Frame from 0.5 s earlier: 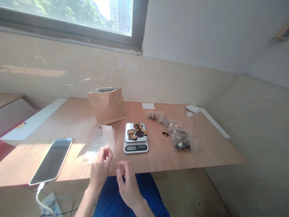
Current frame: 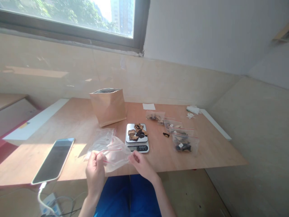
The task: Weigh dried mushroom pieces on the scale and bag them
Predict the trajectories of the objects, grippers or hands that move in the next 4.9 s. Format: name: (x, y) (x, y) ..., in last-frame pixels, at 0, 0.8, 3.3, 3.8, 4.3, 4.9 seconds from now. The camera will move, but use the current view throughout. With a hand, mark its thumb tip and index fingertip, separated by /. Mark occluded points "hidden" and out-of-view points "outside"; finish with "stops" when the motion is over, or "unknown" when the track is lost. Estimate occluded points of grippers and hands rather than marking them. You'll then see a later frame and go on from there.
clear zip bag with red seal: (115, 154) (114, 143) (111, 144) (118, 144) (118, 139) (125, 141)
pile of dried mushroom pieces: (137, 132) (135, 130) (112, 141) (118, 143) (118, 138) (126, 140)
left hand: (101, 152)/(101, 160) (108, 140)/(107, 152) (101, 141)/(105, 136) (108, 143)/(112, 135) (111, 143)/(112, 134) (116, 148)/(112, 144)
right hand: (131, 155)/(131, 162) (129, 134)/(131, 126) (123, 136)/(123, 133) (129, 127)/(126, 125) (119, 152)/(128, 133) (137, 141)/(133, 141)

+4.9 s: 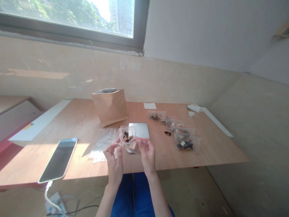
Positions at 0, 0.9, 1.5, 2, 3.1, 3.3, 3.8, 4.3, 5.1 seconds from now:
clear zip bag with red seal: (128, 140) (136, 150) (135, 155) (132, 153) (136, 156) stops
pile of dried mushroom pieces: (129, 139) (135, 150) (134, 161) (132, 157) (136, 161) (135, 161) (135, 160) stops
left hand: (120, 147)/(115, 143) (122, 143)/(125, 146) (113, 141)/(116, 144) (112, 140)/(114, 146) (118, 145)/(119, 148) (116, 144)/(117, 147) (119, 144)/(118, 145) (120, 144)/(119, 146) (119, 145)/(121, 148)
right hand: (139, 140)/(136, 140) (156, 140)/(148, 142) (163, 138)/(156, 141) (150, 141)/(142, 146) (159, 140)/(151, 145) (154, 141)/(148, 144) (156, 141)/(150, 143) (159, 141)/(153, 145) (152, 143)/(147, 145)

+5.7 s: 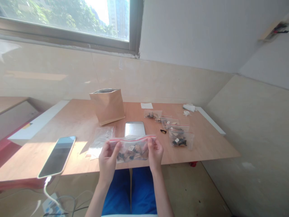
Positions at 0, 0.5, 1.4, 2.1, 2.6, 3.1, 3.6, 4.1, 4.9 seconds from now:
clear zip bag with red seal: (132, 150) (131, 150) (132, 150) (131, 152) (130, 152) (130, 153) (130, 153) (131, 153) (152, 118)
pile of dried mushroom pieces: (132, 153) (131, 153) (132, 153) (131, 154) (130, 155) (130, 156) (130, 157) (131, 156) (152, 120)
left hand: (119, 142)/(119, 143) (119, 141)/(118, 142) (123, 145)/(122, 144) (124, 145)/(124, 145) (125, 146)/(124, 146) (124, 146)/(124, 146) (128, 146)/(128, 148) (128, 145)/(127, 148) (116, 141)/(126, 145)
right hand: (149, 137)/(144, 141) (142, 140)/(141, 140) (140, 141)/(139, 143) (136, 143)/(135, 145) (134, 144)/(133, 145) (135, 143)/(134, 146) (132, 145)/(132, 147) (136, 142)/(132, 145) (165, 112)/(165, 113)

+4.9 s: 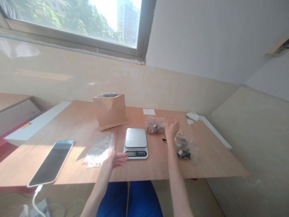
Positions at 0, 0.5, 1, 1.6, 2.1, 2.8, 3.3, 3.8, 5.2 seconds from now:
brown paper pouch with red label: (111, 111) (111, 111) (111, 111) (118, 131) (116, 134) (118, 131) (118, 129) stops
brown and black mushroom slice: (164, 140) (155, 137) (136, 139) stops
handful of dried mushroom pieces: hidden hidden hidden hidden hidden hidden (126, 140) (139, 133) (139, 133)
left hand: (116, 149)/(126, 154) (109, 150)/(116, 155) (102, 99)/(98, 95) (110, 142)/(110, 139) (110, 151)/(111, 146) (111, 141)/(110, 139) (110, 137)/(110, 135) (106, 136)/(105, 135) (104, 137)/(103, 137)
right hand: (169, 120)/(169, 122) (156, 138)/(152, 135) (140, 152)/(134, 151) (117, 145)/(112, 141) unknown

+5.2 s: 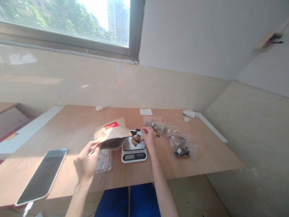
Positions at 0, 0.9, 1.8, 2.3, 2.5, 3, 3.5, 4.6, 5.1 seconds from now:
handful of dried mushroom pieces: hidden hidden hidden hidden hidden (119, 146) (144, 141) (141, 142) (141, 142)
dark triangular mushroom piece: hidden hidden hidden hidden hidden hidden hidden (157, 149) (159, 142)
left hand: (99, 143)/(98, 143) (99, 142)/(99, 142) (106, 150)/(106, 147) (107, 149)/(105, 145) (107, 149)/(106, 146) (107, 145)/(105, 144) (103, 138)/(102, 138) stops
right hand: (141, 129)/(140, 130) (132, 133)/(130, 133) unknown

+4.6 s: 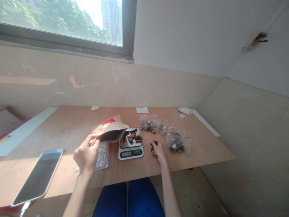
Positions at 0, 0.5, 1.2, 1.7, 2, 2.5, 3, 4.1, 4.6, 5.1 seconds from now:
brown paper pouch with red label: (110, 129) (110, 128) (110, 129) (110, 129) (110, 130) (110, 129) (110, 129) (111, 129) (110, 126) (106, 117)
dark triangular mushroom piece: (153, 145) (155, 139) (152, 138) stops
small dark mushroom piece: hidden (159, 139) (159, 138) (158, 140) (153, 146) (153, 146) (153, 145) hidden hidden hidden
left hand: (98, 136)/(97, 136) (99, 137)/(98, 136) (101, 137)/(99, 137) (101, 138)/(99, 137) (101, 137)/(98, 137) (100, 137)/(98, 137) (101, 137)/(99, 137) (101, 137)/(99, 137) (99, 130)/(97, 127) (92, 116)/(91, 111)
right hand: (151, 139)/(152, 141) (159, 139)/(159, 135) (159, 140)/(159, 139) (157, 140)/(157, 140) (154, 140)/(154, 139) (131, 145)/(127, 144) (148, 147)/(146, 142) (136, 141)/(130, 138) (149, 145)/(149, 141) (134, 142)/(134, 139)

